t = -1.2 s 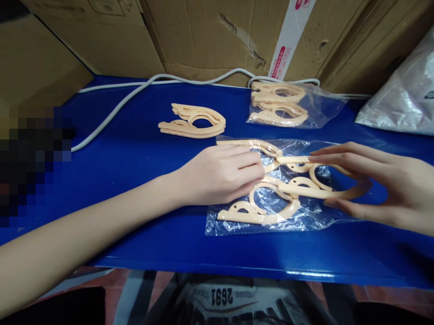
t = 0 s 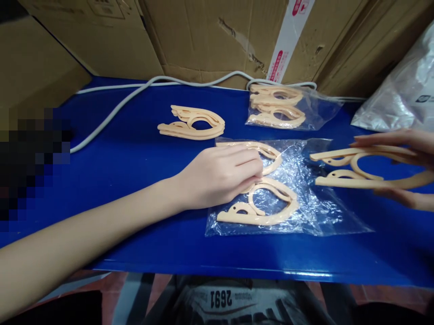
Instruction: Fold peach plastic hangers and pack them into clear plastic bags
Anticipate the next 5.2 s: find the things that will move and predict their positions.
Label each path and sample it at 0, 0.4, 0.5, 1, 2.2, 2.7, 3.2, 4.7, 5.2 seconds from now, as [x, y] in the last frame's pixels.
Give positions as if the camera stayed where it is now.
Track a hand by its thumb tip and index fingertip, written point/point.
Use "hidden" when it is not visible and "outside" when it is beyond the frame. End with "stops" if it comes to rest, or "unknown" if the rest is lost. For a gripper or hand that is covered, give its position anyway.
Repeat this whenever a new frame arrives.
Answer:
peach folding hanger: hidden [348, 175] [341, 176] [353, 167] [321, 178] [287, 177] [276, 174] [265, 158] [264, 156]
clear plastic bag with hangers: [278, 188] [280, 188] [281, 188] [279, 188] [269, 194] [267, 194] [267, 195] [280, 183] [282, 183]
left hand: [262, 175]/[255, 178] [263, 172]/[259, 178] [265, 173]/[260, 179] [260, 172]/[266, 175] [267, 183]/[271, 185] [267, 184]/[272, 185] [267, 179]/[277, 175] [237, 166]/[229, 165] [232, 162]/[220, 168]

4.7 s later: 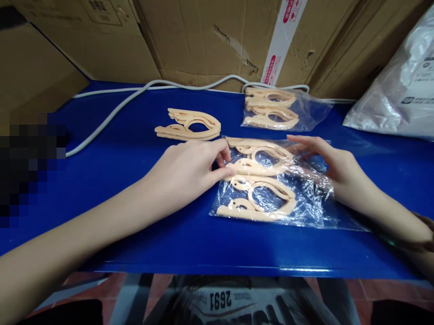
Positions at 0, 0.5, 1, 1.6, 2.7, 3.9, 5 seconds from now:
peach folding hanger: [190, 124] [190, 124] [185, 123] [182, 123] [281, 193] [340, 183] [266, 197]
left hand: [232, 166]/[224, 165] [228, 162]/[216, 169] [227, 142]/[236, 137] [222, 134]/[234, 120] [284, 220]/[291, 159] [252, 230]/[270, 163] [220, 217]/[258, 158]
right hand: [293, 168]/[285, 138] [291, 167]/[283, 142] [292, 165]/[284, 139] [292, 165]/[284, 140] [284, 213]/[278, 172] [345, 198]/[331, 163] [305, 201]/[286, 158]

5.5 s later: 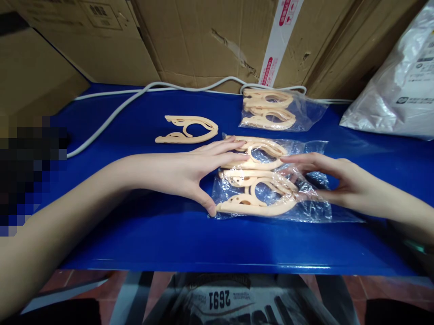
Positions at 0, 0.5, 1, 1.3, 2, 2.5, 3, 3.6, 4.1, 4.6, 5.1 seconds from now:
peach folding hanger: [189, 130] [189, 130] [189, 130] [189, 130] [189, 130] [192, 130] [187, 132] [231, 125] [282, 186] [284, 164] [287, 168]
left hand: [219, 213]/[254, 157] [220, 213]/[252, 156] [225, 185]/[249, 159] [223, 174]/[248, 156] [230, 176]/[245, 157] [205, 158]/[206, 118] [206, 146]/[194, 119] [238, 158]/[247, 92] [277, 224]/[299, 183] [254, 179]/[285, 150] [256, 181]/[276, 152]
right hand: [297, 193]/[277, 161] [295, 191]/[272, 157] [298, 194]/[276, 162] [300, 197]/[278, 162] [297, 197]/[275, 164] [305, 183]/[283, 156] [308, 173]/[289, 148] [327, 161]/[323, 131] [307, 201]/[308, 154] [323, 168]/[325, 139] [298, 199]/[305, 144]

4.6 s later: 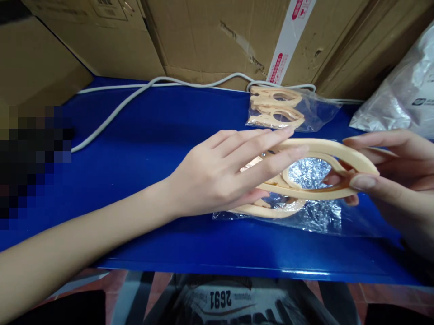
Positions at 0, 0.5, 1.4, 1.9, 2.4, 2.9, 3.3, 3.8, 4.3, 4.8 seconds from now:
peach folding hanger: [305, 169] [307, 173] [301, 165] [299, 167] [297, 169] [295, 171] [288, 172] [285, 172] [284, 173] [281, 173]
clear plastic bag with hangers: [285, 193] [285, 193] [282, 186] [282, 183] stops
left hand: [264, 182]/[299, 152] [265, 183]/[289, 154] [258, 186]/[268, 149] [257, 184]/[263, 162] [257, 184]/[263, 160] [261, 181]/[265, 156] [259, 188]/[262, 157] stops
right hand: [342, 173]/[345, 142] [310, 204]/[327, 147] [322, 187]/[307, 146] unknown

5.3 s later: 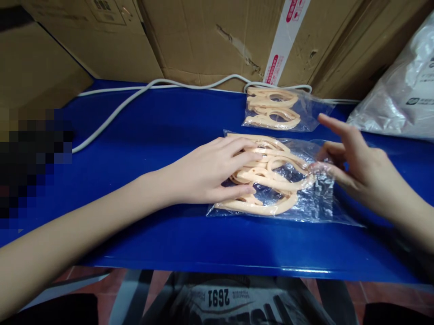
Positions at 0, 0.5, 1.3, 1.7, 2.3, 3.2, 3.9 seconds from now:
peach folding hanger: [273, 171] [273, 165] [273, 165] [273, 165] [265, 169] [265, 172] [263, 173]
left hand: [254, 192]/[263, 161] [300, 239]/[309, 188] [296, 235]/[316, 210] [297, 235]/[306, 202] [297, 218]/[327, 211] [315, 279]/[326, 263] [310, 239]/[291, 230]
right hand: [308, 164]/[313, 118] [314, 151]/[309, 126] [311, 191]/[287, 147] [319, 149]/[306, 129] [307, 177]/[293, 167] [300, 170]/[283, 147] [296, 174]/[280, 145]

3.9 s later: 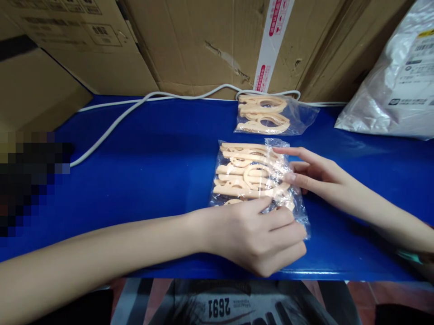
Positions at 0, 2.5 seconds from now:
left hand: [298, 239]/[283, 231] [283, 172]/[282, 154]

